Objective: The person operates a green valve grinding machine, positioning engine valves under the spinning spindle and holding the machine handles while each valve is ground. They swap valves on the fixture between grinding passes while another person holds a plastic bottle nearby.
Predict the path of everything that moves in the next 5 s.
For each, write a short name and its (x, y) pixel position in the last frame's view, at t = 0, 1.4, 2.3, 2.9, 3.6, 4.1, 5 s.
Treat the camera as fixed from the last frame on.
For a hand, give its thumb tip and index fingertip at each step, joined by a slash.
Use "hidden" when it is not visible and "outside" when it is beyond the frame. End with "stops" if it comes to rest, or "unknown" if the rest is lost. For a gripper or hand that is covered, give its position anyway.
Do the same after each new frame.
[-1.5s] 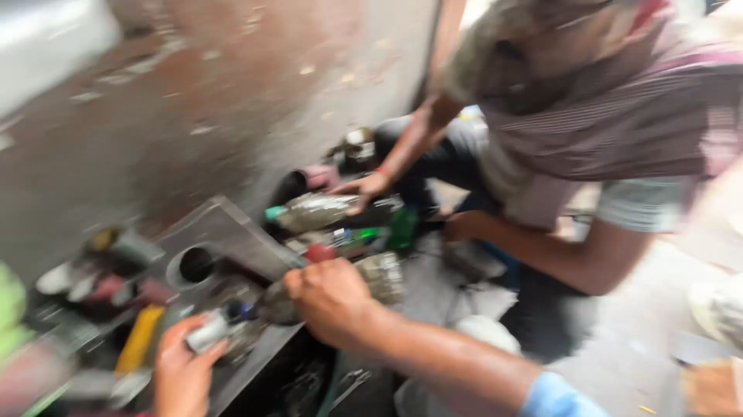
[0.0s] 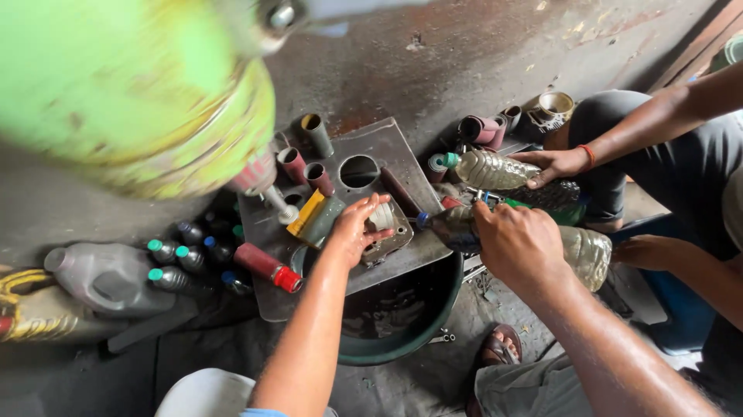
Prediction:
clear plastic oil bottle with blue cap: (522, 243) (465, 203) (411, 139) (405, 154) (405, 154) (405, 154) hidden
left hand: (379, 200)/(389, 201) (379, 228)/(370, 187) (389, 234)/(383, 213) (382, 215)/(383, 188) (381, 209)/(379, 201) (373, 228)/(362, 202) (395, 225)/(379, 201)
right hand: (492, 236)/(489, 219) (463, 237)/(484, 185) (399, 153)/(426, 114) (399, 208)/(420, 186) (398, 219)/(402, 213) (432, 227)/(436, 212) (370, 202)/(374, 181)

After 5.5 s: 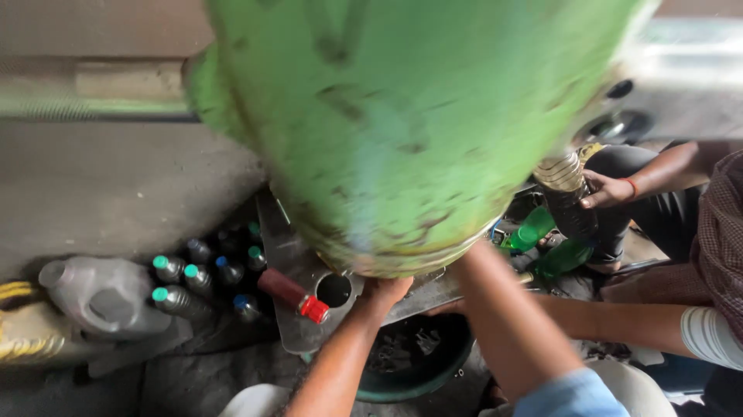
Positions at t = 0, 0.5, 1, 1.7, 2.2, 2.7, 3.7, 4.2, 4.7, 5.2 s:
cylindrical metal honing head: (288, 201) (288, 201) (288, 201) (288, 201) (288, 201) (288, 201) (337, 265) (406, 240) (420, 235) hidden
dark brown bar: hidden hidden hidden hidden (462, 232) (460, 259) stops
left hand: (411, 259)/(411, 235) (428, 250)/(414, 231) (428, 250)/(413, 233) (434, 258)/(421, 232) (447, 220)/(441, 209) (294, 269)/(310, 256) (348, 274)/(343, 261) (420, 251)/(410, 231) (429, 252)/(410, 210) (431, 260)/(410, 226)
right hand: (412, 184)/(413, 163) (403, 192)/(402, 173) (397, 181)/(394, 159) (422, 187)/(434, 163) (460, 245)/(467, 211) (472, 245)/(479, 213) (477, 225)/(485, 201) (521, 212)/(533, 196) (431, 231)/(429, 199) (416, 247)/(414, 233)

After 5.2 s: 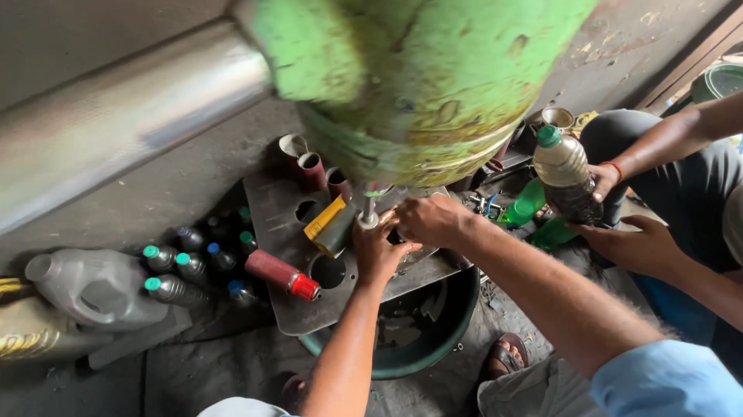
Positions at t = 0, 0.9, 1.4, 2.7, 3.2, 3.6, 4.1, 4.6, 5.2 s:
green honing machine with two handles: (424, 75) (424, 75) (424, 75) hidden (400, 104) (432, 104) (445, 96) (418, 83) (417, 89)
cylindrical metal honing head: hidden hidden hidden hidden hidden (401, 232) (401, 232) (401, 251) (405, 251)
left hand: (420, 245)/(399, 212) (420, 243)/(404, 221) (416, 242)/(395, 218) (425, 165)/(413, 143) (422, 166)/(398, 142) (396, 160)/(395, 134) (402, 185)/(395, 156) (289, 128)/(282, 104) (282, 125)/(278, 104)

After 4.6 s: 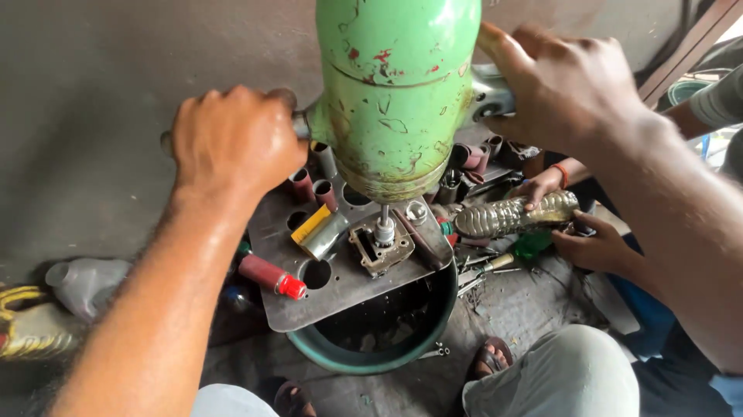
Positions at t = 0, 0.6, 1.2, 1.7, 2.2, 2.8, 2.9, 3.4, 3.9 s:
green honing machine with two handles: (395, 98) (394, 103) (396, 106) (404, 113) (400, 101) (410, 107) (408, 108) (414, 115) (416, 111)
left hand: (288, 133)/(283, 116) (283, 132)/(280, 116) (288, 138)/(282, 126) (289, 143)/(286, 133) (273, 116)/(269, 110) (286, 127)/(281, 110) (282, 128)/(280, 113) (292, 133)/(291, 115) (285, 128)/(287, 118)
right hand: (489, 126)/(491, 38) (501, 103)/(485, 46) (494, 111)/(494, 64) (497, 112)/(490, 74) (514, 107)/(509, 62) (511, 104)/(512, 66) (508, 101)/(515, 71) (505, 107)/(500, 65) (518, 107)/(511, 69)

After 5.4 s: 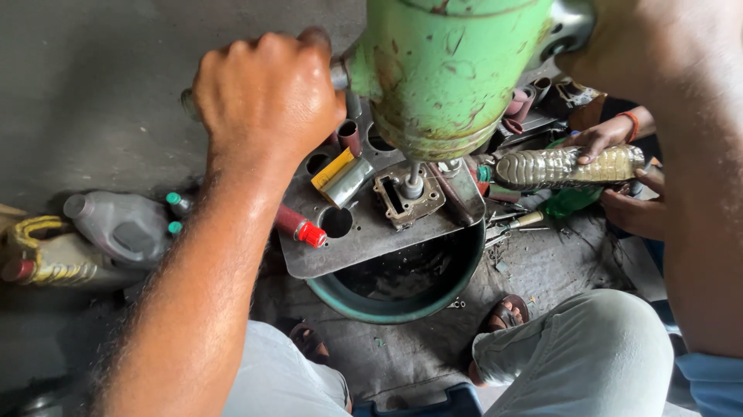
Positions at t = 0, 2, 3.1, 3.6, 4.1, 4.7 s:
green honing machine with two handles: (449, 64) (462, 69) (455, 53) (450, 62) (453, 68) (443, 44)
left hand: (315, 72)/(308, 55) (324, 90)/(318, 78) (307, 70)/(298, 38) (311, 70)/(305, 54) (317, 84)/(307, 76) (296, 58)/(288, 25)
right hand: (570, 66)/(580, 17) (574, 63)/(574, 11) (584, 35)/(600, 15) (571, 51)/(586, 28) (573, 59)/(590, 28) (591, 38)/(598, 23)

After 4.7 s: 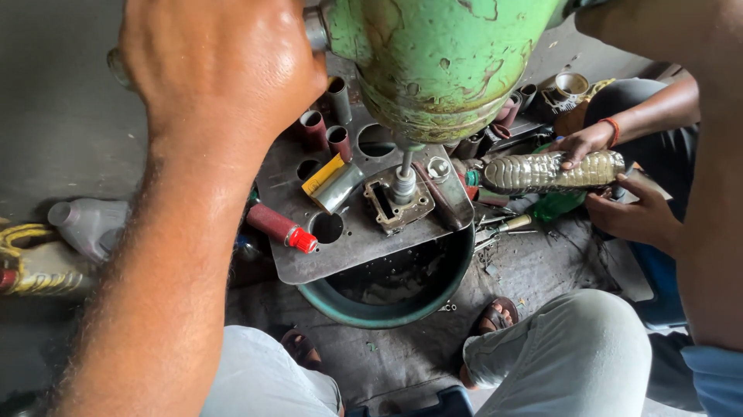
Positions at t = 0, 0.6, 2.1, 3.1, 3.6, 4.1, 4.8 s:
green honing machine with two handles: (441, 41) (446, 56) (455, 43) (460, 72) (454, 53) (446, 40) (457, 60)
left hand: (291, 54)/(282, 20) (301, 67)/(297, 50) unknown
right hand: (590, 35)/(598, 20) (565, 39)/(582, 10) (609, 57)/(604, 32) (564, 66)/(569, 18) (592, 60)/(616, 42) (593, 45)/(612, 31) (576, 54)/(593, 38)

